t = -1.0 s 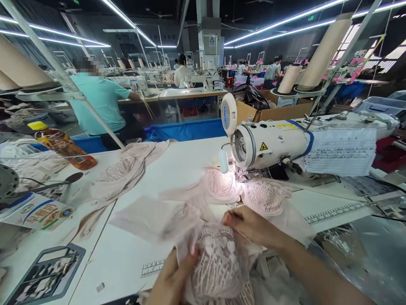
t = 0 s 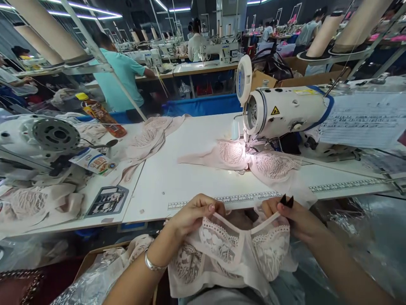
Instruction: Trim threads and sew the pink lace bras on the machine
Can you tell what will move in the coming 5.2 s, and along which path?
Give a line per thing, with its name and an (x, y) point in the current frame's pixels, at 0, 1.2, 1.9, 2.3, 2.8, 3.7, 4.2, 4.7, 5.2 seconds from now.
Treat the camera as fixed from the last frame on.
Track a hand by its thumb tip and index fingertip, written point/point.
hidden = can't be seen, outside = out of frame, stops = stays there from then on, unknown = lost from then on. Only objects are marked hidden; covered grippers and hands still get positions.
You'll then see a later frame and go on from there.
pink lace bra: (241, 250) (244, 255) (273, 251) (258, 253) (248, 244) (247, 242) (258, 253) (262, 250) (265, 250)
thread snips: (287, 202) (286, 202) (309, 232) (287, 231) (319, 227) (339, 212) (311, 221) (323, 213) (327, 217)
left hand: (218, 205)/(204, 220) (217, 200)/(207, 216) (274, 245)/(274, 230) (258, 226)/(256, 226) (244, 211)/(235, 213) (248, 217)/(241, 211) (281, 221)/(274, 228) (281, 218)/(273, 223) (277, 219)/(270, 218)
right hand: (278, 204)/(288, 222) (280, 205)/(285, 221) (287, 233)/(294, 244) (282, 221)/(269, 224) (295, 224)/(298, 232) (308, 212)/(314, 218) (284, 222)/(290, 215) (299, 212)/(301, 218) (299, 208)/(309, 210)

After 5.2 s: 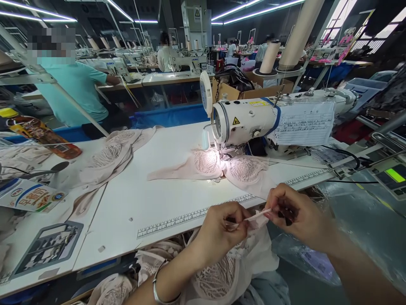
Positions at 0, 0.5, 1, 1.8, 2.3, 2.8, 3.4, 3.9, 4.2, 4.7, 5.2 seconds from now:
pink lace bra: (233, 267) (240, 266) (242, 263) (229, 252) (272, 257) (219, 244) (196, 196) stops
thread snips: (287, 215) (291, 202) (277, 214) (278, 238) (256, 242) (242, 245) (239, 159) (241, 168) (237, 169) (233, 166) (234, 161)
left hand: (248, 226)/(241, 227) (263, 214)/(253, 224) (262, 212)/(257, 221) (250, 200)/(250, 209) (234, 276)/(236, 270) (191, 249)/(191, 262) (215, 175)/(216, 179) (215, 173)/(219, 171) (213, 169)/(219, 167) (210, 163)/(218, 165) (225, 176)/(222, 167)
right hand: (264, 211)/(273, 211) (269, 199)/(268, 213) (258, 208)/(255, 211) (267, 247)/(285, 254) unknown

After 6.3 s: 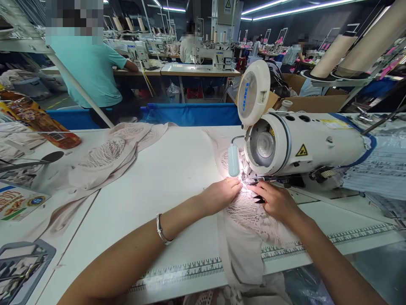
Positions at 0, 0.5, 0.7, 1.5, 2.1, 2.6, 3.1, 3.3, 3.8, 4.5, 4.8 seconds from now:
pink lace bra: (241, 208) (245, 207) (241, 207) (231, 206) (224, 184) (225, 184) (224, 182) (223, 180) (220, 181) (220, 178) (219, 176)
thread snips: (259, 200) (260, 200) (260, 202) (259, 204) (263, 201) (267, 206) (266, 206) (265, 205) (266, 207) stops
left hand: (236, 190)/(240, 191) (243, 202)/(246, 199) (240, 199)/(239, 205) (241, 194)/(239, 196) (251, 217)/(253, 198) (238, 197)/(237, 203) (245, 199)/(238, 198) (243, 198)/(239, 197) (240, 201)/(239, 194) (242, 202)/(243, 205) (236, 200)/(247, 197)
right hand: (269, 197)/(247, 187) (267, 196)/(248, 189) (262, 196)/(249, 193) (269, 198)/(248, 196) (265, 196)/(248, 192) (259, 195)/(250, 199) (259, 195)/(249, 196) (258, 195)/(248, 194) (258, 196)/(248, 195) (258, 195)/(251, 199) (260, 196)/(252, 203)

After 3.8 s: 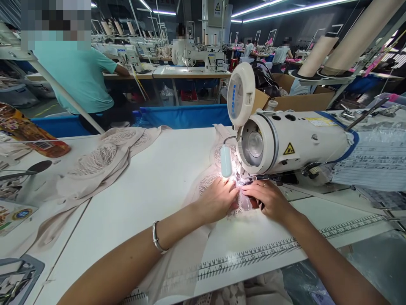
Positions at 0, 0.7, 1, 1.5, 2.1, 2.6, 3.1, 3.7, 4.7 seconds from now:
pink lace bra: (214, 182) (214, 179) (213, 177) (210, 172) (204, 167) (207, 164) stops
pink lace bra: (96, 161) (96, 161) (96, 161) (96, 161) (96, 161) (91, 163) (12, 154) (239, 269) (231, 258)
thread snips: (261, 205) (262, 207) (263, 207) (262, 203) (264, 203) (282, 231) (290, 244) (264, 267) (241, 245)
left hand: (236, 201)/(234, 194) (238, 202)/(239, 205) (232, 201)/(242, 197) (229, 190)/(239, 189) (222, 183)/(222, 171) (111, 173)/(104, 167) outside (168, 203)/(173, 210) (232, 258)/(210, 273)
right hand: (253, 195)/(243, 195) (253, 194)/(246, 198) (255, 195)/(247, 202) (255, 195)/(244, 193) (261, 195)/(251, 198) (272, 222)/(262, 221) (273, 225)/(264, 230) (240, 272)/(230, 283) (224, 246)/(240, 255)

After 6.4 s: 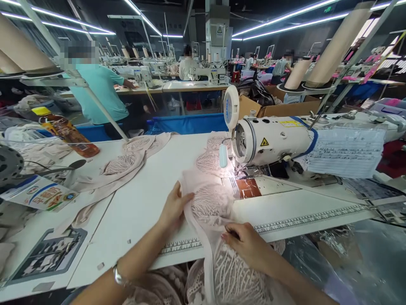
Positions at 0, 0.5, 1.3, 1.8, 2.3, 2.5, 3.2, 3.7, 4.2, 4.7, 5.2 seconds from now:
pink lace bra: (217, 230) (255, 226) (250, 219) (248, 218) (248, 217) (248, 217) (247, 218) (243, 211) (239, 214) (242, 208) (242, 204)
thread snips: (232, 233) (263, 208) (247, 189) (242, 189) (243, 192) (242, 192) (247, 190) (241, 187) (256, 211) (253, 197) (251, 193)
left hand: (195, 191)/(189, 179) (246, 220)/(249, 207) (242, 202)/(238, 186) (241, 200)/(238, 190) (241, 201)/(239, 185) (241, 200)/(238, 184) (238, 204)/(242, 194) (230, 191)/(232, 195) (240, 204)/(237, 199) (241, 204)/(238, 200) (240, 201)/(237, 192)
right hand: (224, 232)/(238, 243) (256, 212)/(263, 215) (245, 186)/(245, 188) (244, 186)/(239, 186) (247, 190)/(238, 183) (248, 190)/(238, 182) (248, 189)/(242, 187) (246, 185)/(239, 185) (253, 203)/(257, 212) (256, 196)/(240, 184) (253, 192)/(239, 185)

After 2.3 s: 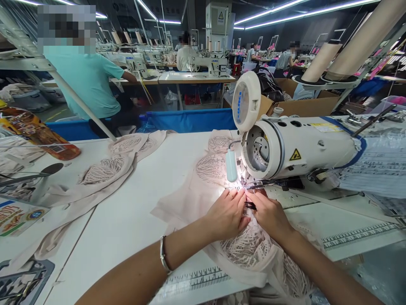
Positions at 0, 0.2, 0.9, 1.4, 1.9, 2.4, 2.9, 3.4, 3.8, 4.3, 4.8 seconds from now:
pink lace bra: (259, 239) (259, 238) (258, 239) (252, 231) (249, 236) (251, 226) (251, 221) (250, 218) (249, 216) (252, 219) (253, 215)
thread snips: (251, 205) (250, 205) (255, 203) (248, 198) (269, 232) (263, 211) (260, 206) (260, 204) (260, 202) (275, 219) (269, 210)
left hand: (250, 218)/(246, 197) (250, 216)/(246, 195) (247, 221)/(250, 207) (237, 206)/(239, 210) (249, 223)/(245, 214) (252, 223)/(246, 216) (250, 220)/(245, 207) (248, 217)/(243, 203) (248, 218)/(243, 203) (252, 222)/(245, 205) (251, 219)/(244, 202)
right hand: (256, 202)/(245, 193) (257, 203)/(244, 192) (257, 202)/(249, 198) (255, 196)/(246, 196) (266, 223)/(270, 232) (267, 210)/(247, 195) (263, 205)/(246, 195) (261, 202)/(246, 195) (264, 199)/(250, 194) (280, 212)/(254, 206) (273, 205)/(251, 200)

